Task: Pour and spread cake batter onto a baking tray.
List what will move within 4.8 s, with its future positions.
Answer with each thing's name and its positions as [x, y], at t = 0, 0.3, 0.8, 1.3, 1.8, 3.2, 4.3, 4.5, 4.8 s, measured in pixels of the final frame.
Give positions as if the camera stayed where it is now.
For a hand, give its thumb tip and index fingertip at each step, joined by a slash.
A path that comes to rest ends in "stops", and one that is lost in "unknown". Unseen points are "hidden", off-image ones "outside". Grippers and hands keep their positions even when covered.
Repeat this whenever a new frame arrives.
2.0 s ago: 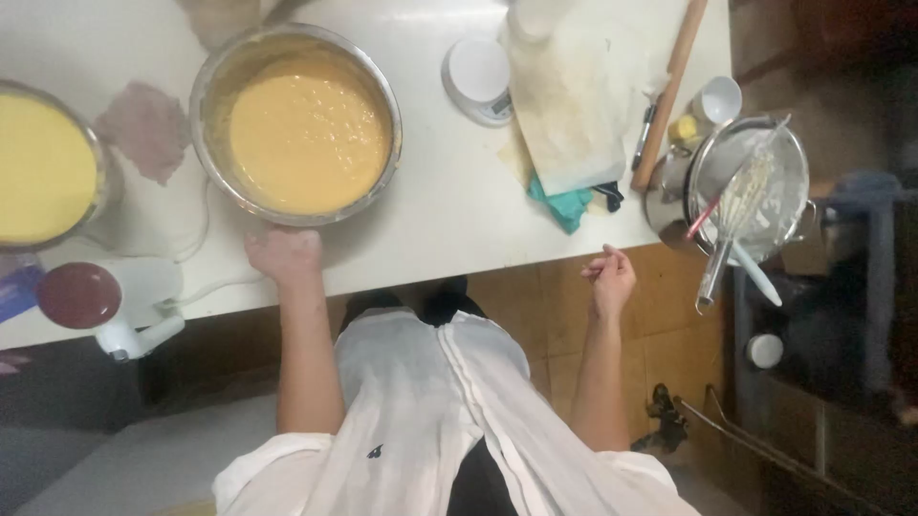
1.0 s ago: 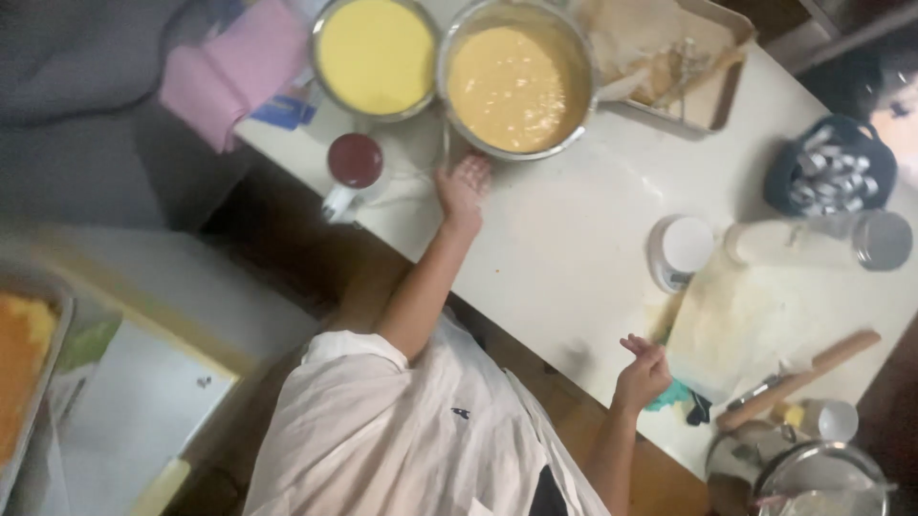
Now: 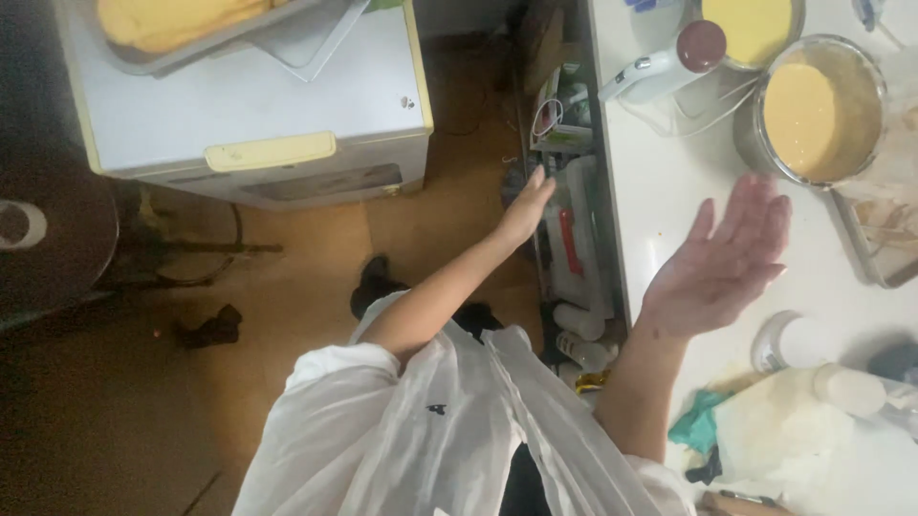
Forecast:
tray of baked sponge cakes: [186, 22] [186, 22] [325, 79] [360, 40] [327, 22] hidden hidden hidden hidden
shallow silver baking tray: [313, 36] [313, 36] [339, 150] [452, 121] [545, 139] [659, 209] stops
sheet of parchment paper: [796, 437] [796, 437] [796, 437] [796, 437] [796, 437] [796, 437] [909, 312] [848, 278] [679, 185]
left hand: [554, 182]/[549, 163] [421, 166]/[496, 195] [196, 109]/[216, 130] [229, 89]/[248, 83] [215, 116]/[228, 110] [357, 283]/[347, 250] [675, 214]/[678, 217] [696, 206]/[694, 213] [635, 174]/[628, 174]
right hand: [764, 260]/[749, 191] [493, 220]/[509, 198] [395, 168]/[395, 163] [468, 152]/[464, 148] [611, 243]/[605, 238] [761, 372]/[747, 369] [852, 368]/[864, 371] [702, 287]/[712, 287] [616, 251]/[625, 253]

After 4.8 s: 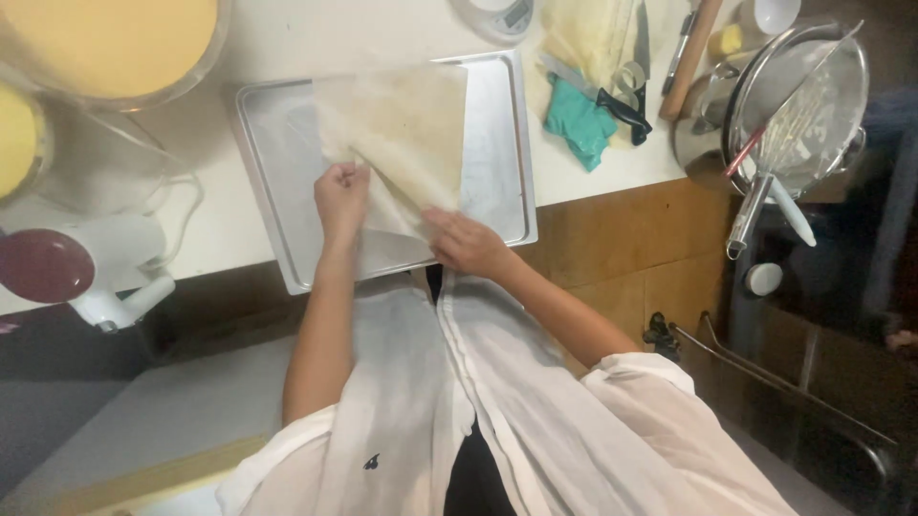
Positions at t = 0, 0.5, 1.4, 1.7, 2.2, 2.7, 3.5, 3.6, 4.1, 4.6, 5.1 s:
shallow silver baking tray: [384, 169] [384, 169] [377, 179] [382, 177] [378, 180] [378, 180] [378, 186] [383, 186] [373, 188] stops
sheet of parchment paper: [394, 151] [386, 177] [373, 181] [378, 179] [371, 180] [383, 181] stops
left hand: [364, 167]/[361, 166] [303, 239]/[299, 241] [276, 234]/[259, 232] [292, 241]/[272, 222] [328, 228]/[287, 193] [338, 208]/[299, 174] [272, 205]/[266, 200] [272, 204]/[262, 197] [272, 199]/[271, 194] [290, 204]/[261, 187] [291, 201]/[263, 181]
right hand: [435, 246]/[440, 240] [500, 210]/[512, 191] [495, 202]/[517, 199] [505, 219]/[522, 197] [466, 209]/[480, 175] [455, 182]/[468, 145] [490, 185]/[510, 162] [487, 177]/[509, 163] [493, 163]/[502, 170] [499, 160]/[509, 154] [496, 163]/[504, 159]

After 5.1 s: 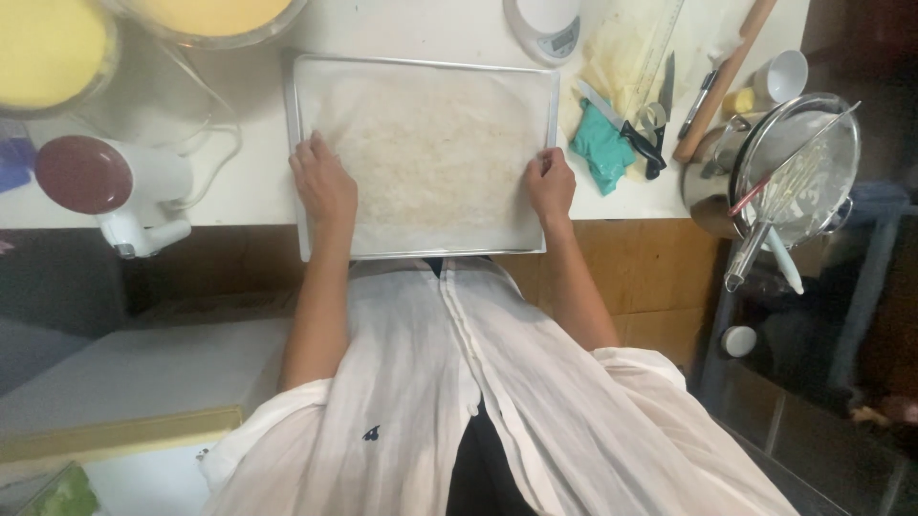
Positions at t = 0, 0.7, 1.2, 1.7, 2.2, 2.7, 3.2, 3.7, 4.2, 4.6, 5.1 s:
steel bowl of orange batter: [208, 13] [208, 13] [208, 13] outside outside [363, 34] [403, 78] [429, 86] [401, 49] [408, 65] [406, 64]
shallow silver baking tray: [422, 158] [422, 158] [422, 158] [426, 165] [425, 160] [433, 139] [414, 127] stops
sheet of parchment paper: [422, 158] [419, 159] [420, 158] [426, 165] [436, 157] [474, 137] [492, 167] stops
white silicone spatula: [779, 252] [779, 252] [779, 252] [779, 252] [779, 252] [779, 252] [762, 230] [819, 262] [707, 119] [492, 44] [482, 65]
left hand: [335, 159]/[314, 135] [320, 168]/[289, 140] [310, 168]/[295, 151] [152, 58]/[177, 38] [158, 66]/[176, 26] [234, 142]/[260, 103] [270, 165]/[295, 129] [286, 150]/[303, 114] [263, 102]/[290, 64] [283, 88]/[311, 64] [291, 80]/[315, 68]
right hand: [533, 159]/[541, 157] [537, 161]/[544, 157] [535, 164]/[544, 160] [550, 183]/[561, 178] [459, 256]/[448, 263] [542, 236]/[535, 233] [753, 236]/[762, 224] [857, 314]/[867, 303] [726, 192]/[736, 159] [541, 95]/[529, 64] [542, 129]/[533, 101]

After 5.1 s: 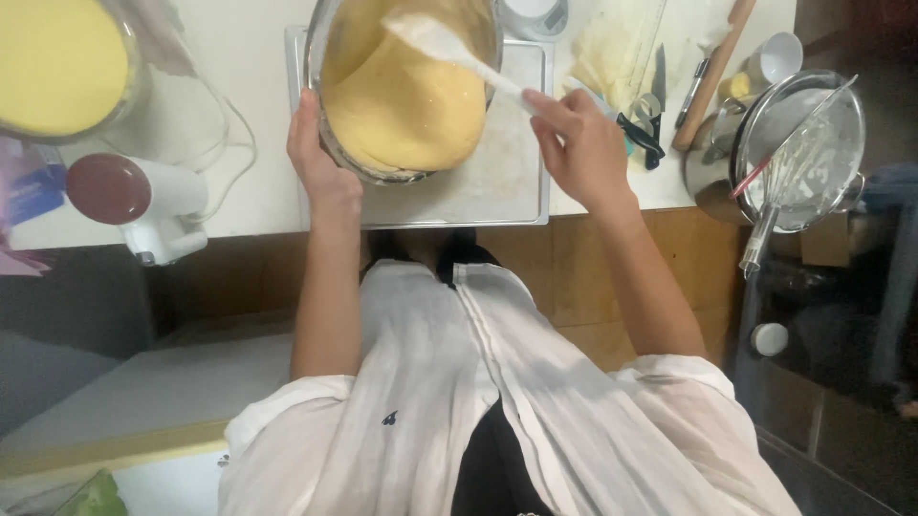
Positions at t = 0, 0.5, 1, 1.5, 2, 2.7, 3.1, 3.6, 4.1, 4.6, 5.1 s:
steel bowl of orange batter: [402, 69] [398, 67] [399, 62] [404, 59] [419, 54] [413, 51] [391, 48] [377, 49] [374, 45] [370, 43] [339, 55]
white silicone spatula: [476, 67] [467, 117] [471, 136] [485, 141] [505, 97] [527, 95] [464, 156] [534, 101] [484, 157] [447, 191] [508, 146]
left hand: [301, 96]/[323, 84] [297, 93]/[317, 84] [299, 93]/[317, 101] [298, 89]/[316, 107] [310, 81]/[319, 115] [289, 70]/[306, 87] [269, 60]/[297, 41] [243, 60]/[273, 29] [245, 63]/[280, 30] [251, 64]/[286, 28] [205, 67]/[239, 36]
right hand: [538, 122]/[527, 96] [532, 163]/[519, 140] [537, 182]/[526, 157] [539, 190]/[530, 166] [547, 156]/[545, 132] [564, 160]/[566, 134] [516, 210]/[513, 191] [574, 169]/[574, 150] [530, 210]/[526, 192] [493, 238]/[488, 222] [557, 203]/[553, 184]

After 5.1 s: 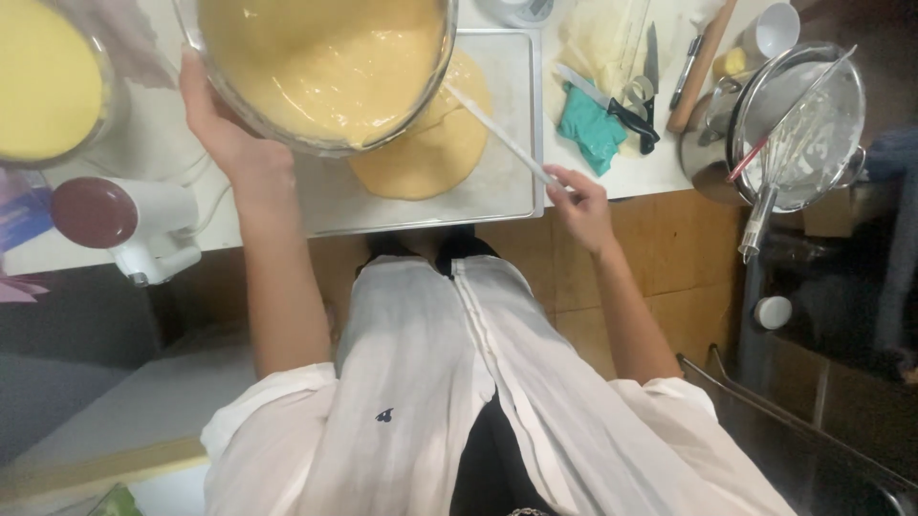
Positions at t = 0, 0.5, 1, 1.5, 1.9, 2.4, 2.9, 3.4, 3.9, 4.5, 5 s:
steel bowl of orange batter: [317, 40] [351, 38] [357, 16] [269, 8] [335, 6] outside outside stops
shallow silver baking tray: [412, 133] [412, 133] [412, 133] [412, 133] [412, 133] [412, 133] [468, 115] [485, 124] [473, 133] [452, 101] [431, 112]
sheet of parchment paper: [495, 169] [495, 169] [495, 169] [495, 169] [495, 169] [495, 169] [547, 87] [599, 136] [568, 150] [551, 16] [455, 92]
white silicone spatula: [499, 132] [502, 125] [469, 161] [513, 166] [520, 157] [505, 156] [548, 152] [647, 129] [602, 50] outside hidden
left hand: [180, 57]/[214, 23] [234, 53]/[266, 30] [250, 55]/[287, 24] [186, 80]/[206, 39] [252, 22]/outside outside [321, 156]/[312, 148] [300, 141]/[308, 139] [299, 138]/[308, 140] [320, 154]/[303, 151] [317, 160]/[301, 160]
right hand: [550, 189]/[546, 169] [544, 165]/[541, 146] [524, 200]/[515, 179] [554, 214]/[552, 193] [551, 210]/[549, 197] [527, 213]/[532, 196] [567, 208]/[560, 203] [657, 213]/[656, 210] [634, 119]/[633, 104] [571, 100]/[569, 102] [544, 149]/[552, 152]

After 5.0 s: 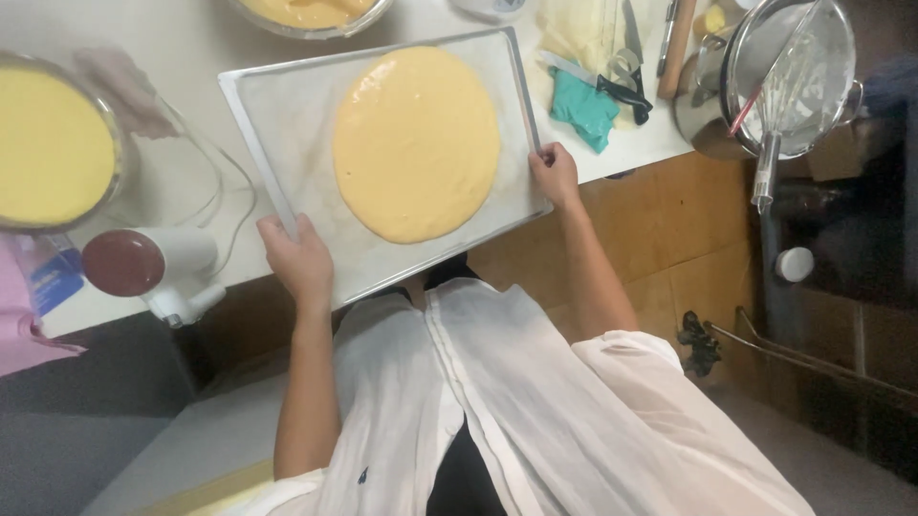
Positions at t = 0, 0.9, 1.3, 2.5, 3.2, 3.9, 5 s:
shallow silver baking tray: [390, 165] [397, 176] [398, 176] [417, 192] [406, 198] stops
sheet of parchment paper: [390, 165] [397, 171] [398, 171] [416, 188] [405, 195] stops
right hand: [531, 156]/[540, 156] [532, 162]/[532, 153] [532, 162]/[530, 153] [558, 175]/[553, 165] [544, 185]/[539, 178] stops

